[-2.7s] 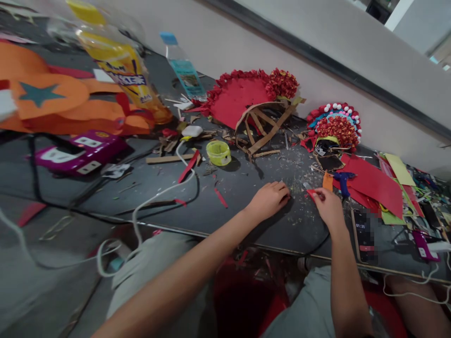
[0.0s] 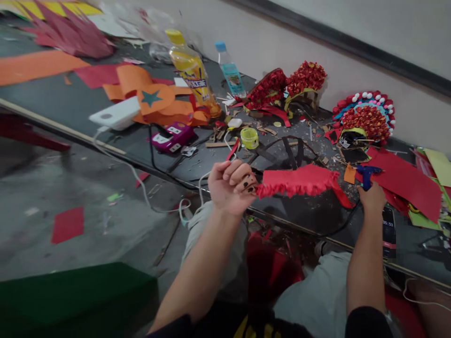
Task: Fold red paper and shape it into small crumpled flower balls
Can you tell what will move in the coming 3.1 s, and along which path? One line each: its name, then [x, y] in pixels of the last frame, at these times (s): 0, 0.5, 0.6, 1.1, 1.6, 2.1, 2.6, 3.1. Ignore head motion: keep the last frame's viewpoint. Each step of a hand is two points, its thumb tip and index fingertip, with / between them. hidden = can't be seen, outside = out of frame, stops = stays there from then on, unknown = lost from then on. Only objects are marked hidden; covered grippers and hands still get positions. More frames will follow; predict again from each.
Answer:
red paper headdress with strip frame: [300, 182] [295, 215] [296, 212] [296, 203] [318, 120] [318, 128] stops
left hand: [232, 158]/[226, 182] [249, 162]/[242, 183] [251, 160]/[244, 180] [244, 149]/[238, 172] [177, 155]/[175, 174] [218, 160]/[215, 175] [210, 126]/[207, 129] [229, 129]/[220, 129]
right hand: [359, 186]/[371, 182] [323, 196]/[335, 174] [326, 190]/[343, 170] [322, 175]/[317, 165] [354, 104]/[370, 91] [343, 168]/[349, 158] [349, 208]/[346, 203] [357, 210]/[353, 206]

